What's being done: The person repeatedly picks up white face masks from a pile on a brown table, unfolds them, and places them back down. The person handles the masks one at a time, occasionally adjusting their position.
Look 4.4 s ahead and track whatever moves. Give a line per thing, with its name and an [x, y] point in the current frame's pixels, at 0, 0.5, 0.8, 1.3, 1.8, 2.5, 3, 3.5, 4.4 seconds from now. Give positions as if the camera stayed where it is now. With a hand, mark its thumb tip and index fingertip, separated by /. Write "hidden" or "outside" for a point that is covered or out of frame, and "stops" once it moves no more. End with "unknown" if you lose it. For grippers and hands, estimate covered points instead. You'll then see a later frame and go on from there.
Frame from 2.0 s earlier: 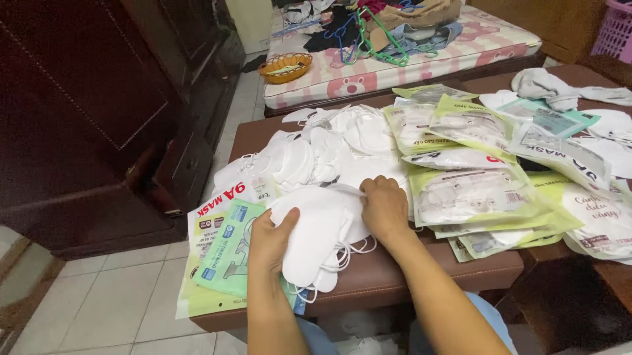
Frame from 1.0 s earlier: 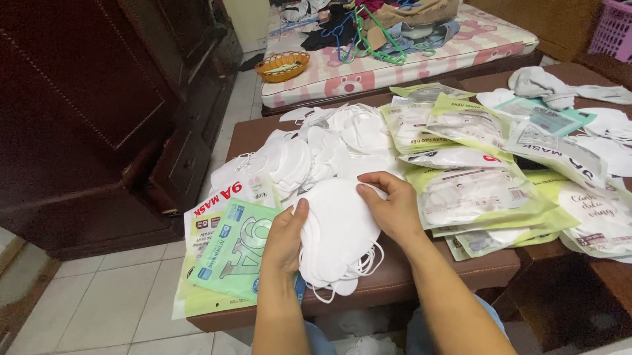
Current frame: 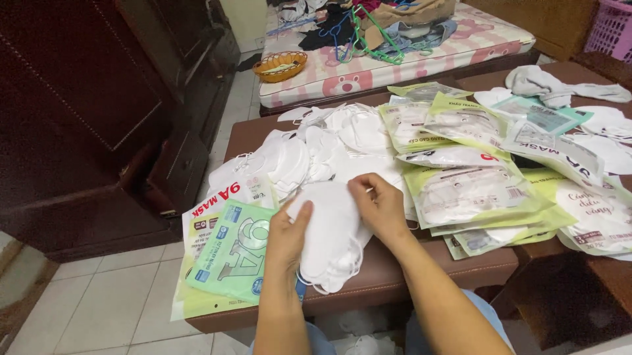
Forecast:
stack of white face masks: [326, 235] [283, 205] [295, 218] [311, 233] [320, 230] [291, 216] [321, 233] [288, 205] [318, 227]
white face mask: hidden [357, 180] [360, 179] [334, 183] [324, 220] hidden hidden hidden hidden
white face mask: hidden hidden hidden hidden hidden [343, 219] [323, 221] hidden hidden
white face mask: hidden hidden hidden hidden hidden hidden hidden [342, 232] [321, 219]
left hand: [311, 201]/[310, 194] [253, 201]/[250, 197] [280, 207]/[232, 184] [284, 212]/[292, 201] [306, 209]/[302, 202] [267, 218]/[281, 209] [283, 199]/[302, 203] [265, 208]/[260, 192] [307, 202]/[306, 202]
right hand: [353, 184]/[354, 183] [362, 198]/[376, 167] [361, 198]/[386, 159] [361, 186]/[374, 153] [331, 229]/[343, 163] [347, 217]/[347, 209] [336, 217]/[344, 189] [347, 229]/[347, 206] [336, 205]/[344, 196]

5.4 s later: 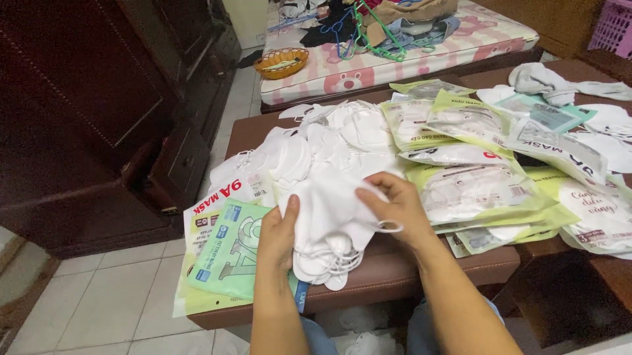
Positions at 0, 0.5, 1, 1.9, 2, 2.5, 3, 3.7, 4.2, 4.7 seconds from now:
stack of white face masks: [324, 235] [305, 216] [297, 216] [298, 211] [291, 210] [292, 214] [320, 228] [319, 230] [323, 238] [308, 219]
white face mask: hidden [349, 236] [349, 214] hidden hidden hidden hidden hidden hidden hidden
white face mask: hidden hidden [341, 262] [341, 262] [339, 257] [355, 184] [327, 234] [320, 235] [325, 241] hidden
white face mask: hidden hidden hidden hidden hidden hidden hidden [367, 173] [366, 189] [366, 191]
left hand: [296, 194]/[308, 203] [291, 198]/[283, 197] [282, 196]/[274, 194] [282, 198]/[270, 197] [274, 197]/[262, 194] [277, 200]/[265, 197] [316, 205]/[309, 204] [310, 208]/[302, 205] [313, 211]/[300, 204] [293, 197]/[284, 192]
right hand: [358, 193]/[361, 185] [346, 218]/[351, 200] [359, 205]/[361, 194] [346, 201]/[350, 192] [339, 239]/[346, 208] [373, 185]/[375, 176] [332, 208]/[337, 204] [364, 186]/[364, 175] [368, 215]/[365, 195] [372, 209]/[366, 203]

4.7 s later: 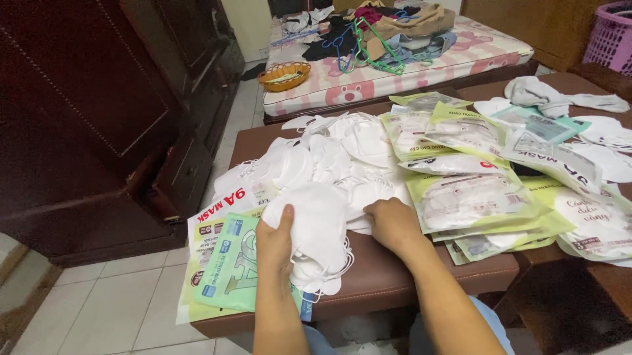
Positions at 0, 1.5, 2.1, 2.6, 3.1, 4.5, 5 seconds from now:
stack of white face masks: [311, 227] [322, 231] [323, 231] [304, 220] [305, 220] [334, 246] [332, 242]
white face mask: [367, 200] [326, 219] [327, 221] hidden hidden hidden hidden
white face mask: hidden hidden hidden [363, 199] [362, 200] [338, 233] [334, 232]
left hand: [297, 205]/[288, 200] [288, 201]/[294, 207] [307, 201]/[304, 201] [279, 216]/[283, 203] [281, 218]/[288, 208] [305, 207]/[319, 210] [304, 207]/[307, 211]
right hand: [373, 218]/[367, 212] [360, 210]/[362, 204] [354, 200]/[357, 198] [362, 232]/[357, 215] [363, 222]/[362, 219] [352, 200]/[349, 201] [350, 214]/[353, 200]

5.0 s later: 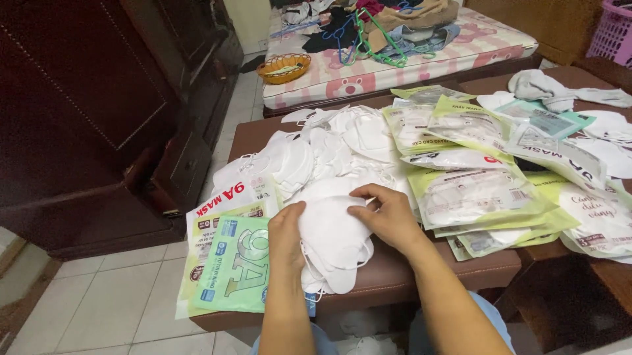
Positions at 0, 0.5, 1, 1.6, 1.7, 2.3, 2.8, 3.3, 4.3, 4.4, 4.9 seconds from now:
stack of white face masks: [332, 237] [323, 224] [306, 212] [307, 215] [307, 215] [305, 215] [300, 213] [293, 207] [308, 223] [311, 223] [329, 235]
white face mask: [334, 227] [358, 187] hidden hidden hidden hidden hidden hidden hidden hidden hidden
white face mask: hidden hidden hidden [366, 189] [366, 189] [367, 189] [369, 190] [366, 188] [361, 183] [360, 191] [335, 220]
left hand: [304, 202]/[307, 205] [293, 200]/[302, 203] [280, 199]/[275, 196] [282, 196]/[277, 191] [283, 197]/[278, 192] [281, 197]/[274, 190] [276, 196]/[269, 190] [265, 197]/[258, 194] [288, 216]/[300, 209] [292, 218]/[302, 210] [300, 203]/[306, 202]
right hand: [351, 209]/[354, 194] [382, 182]/[386, 177] [367, 196]/[365, 185] [365, 217]/[363, 216] [365, 216]/[363, 218] [376, 220]/[368, 206] [376, 206]/[372, 196] [333, 235]/[336, 207] [398, 176]/[401, 153] [397, 175]/[406, 153] [356, 201]/[356, 192]

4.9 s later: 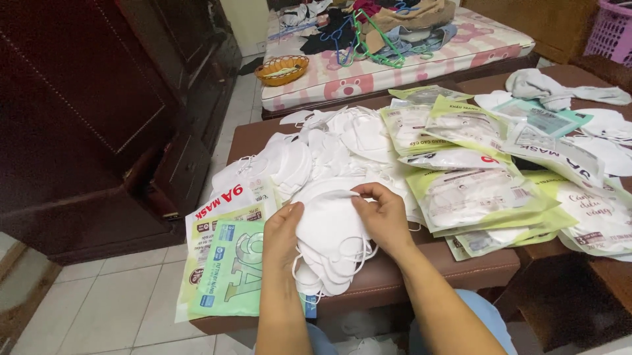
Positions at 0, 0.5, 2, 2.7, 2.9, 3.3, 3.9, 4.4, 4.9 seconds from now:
stack of white face masks: [328, 237] [330, 234] [315, 226] [276, 206] [277, 208] [286, 213] [285, 204] [275, 201] [307, 226]
white face mask: [334, 222] [338, 211] [319, 214] hidden hidden hidden hidden hidden hidden
white face mask: hidden hidden hidden [330, 235] [332, 232] [366, 185] [285, 197] hidden hidden
white face mask: hidden hidden hidden hidden hidden [329, 245] [329, 245] [330, 239] [345, 207]
left hand: [299, 205]/[304, 204] [293, 199]/[305, 205] [275, 198]/[291, 204] [243, 205]/[240, 204] [246, 203]/[242, 203] [268, 202]/[260, 201] [267, 202]/[254, 203] [255, 200]/[241, 201] [300, 207]/[293, 202]
right hand: [355, 202]/[354, 193] [369, 190]/[372, 184] [339, 214]/[330, 204] [332, 239]/[337, 203] [336, 227]/[338, 209] [391, 173]/[393, 168] [343, 205]/[347, 204] [346, 217]/[347, 202] [366, 194]/[371, 180]

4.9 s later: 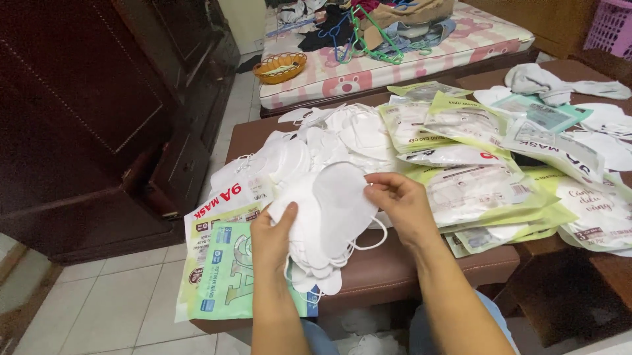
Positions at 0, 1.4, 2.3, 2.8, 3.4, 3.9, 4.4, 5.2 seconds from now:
stack of white face masks: [306, 225] [325, 241] [258, 207] [276, 209] [305, 224] [331, 235] [297, 207] [288, 212]
white face mask: [344, 205] [329, 226] hidden hidden hidden hidden hidden hidden
white face mask: hidden hidden [320, 251] [350, 197] [372, 194] [334, 227] [297, 202] hidden
white face mask: hidden hidden hidden hidden hidden hidden [366, 205] [364, 176]
left hand: [299, 205]/[292, 200] [323, 224]/[315, 203] [234, 200]/[240, 191] [245, 199]/[237, 209] [291, 206]/[287, 203] [318, 208]/[312, 207] [258, 197]/[256, 193] [261, 202]/[247, 195]
right hand: [365, 191]/[370, 178] [346, 203]/[349, 193] [326, 241]/[336, 208] [371, 186]/[376, 172] [419, 170]/[418, 164] [367, 187]/[364, 172] [370, 193]/[363, 181] [414, 172]/[417, 168]

